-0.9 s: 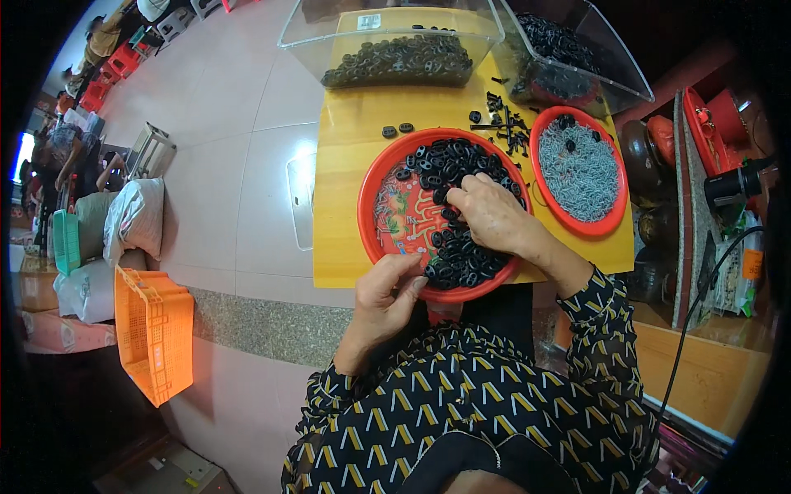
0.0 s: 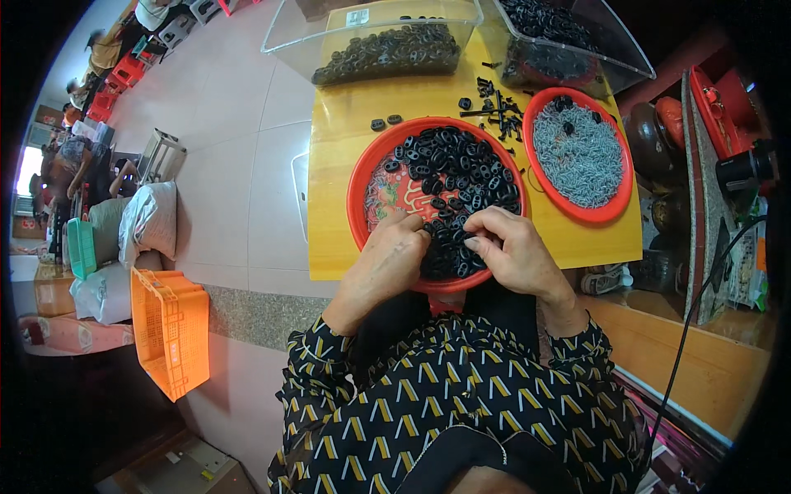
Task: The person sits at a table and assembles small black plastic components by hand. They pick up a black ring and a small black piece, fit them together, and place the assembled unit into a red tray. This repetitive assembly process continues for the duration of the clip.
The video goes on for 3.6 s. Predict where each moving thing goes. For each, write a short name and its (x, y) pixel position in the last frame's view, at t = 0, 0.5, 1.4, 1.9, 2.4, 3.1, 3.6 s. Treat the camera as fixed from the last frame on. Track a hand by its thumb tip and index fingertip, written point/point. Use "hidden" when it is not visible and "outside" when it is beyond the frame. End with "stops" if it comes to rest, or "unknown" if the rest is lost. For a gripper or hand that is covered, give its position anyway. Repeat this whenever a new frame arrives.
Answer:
black plastic oval ring: (468, 235) (465, 236) (448, 240) (428, 251) (427, 253) (439, 256) hidden
left hand: (417, 253)/(419, 248) (419, 250)/(422, 240) (416, 251)/(417, 242) (407, 252)/(410, 242) (412, 256)/(416, 247) (432, 262)/(433, 262) (435, 210)/(425, 203)
right hand: (475, 244)/(474, 231) (471, 241)/(470, 233) (449, 243)/(446, 235) (432, 254)/(430, 244) (430, 257)/(430, 249) (443, 259)/(441, 257) (481, 231)/(481, 222)

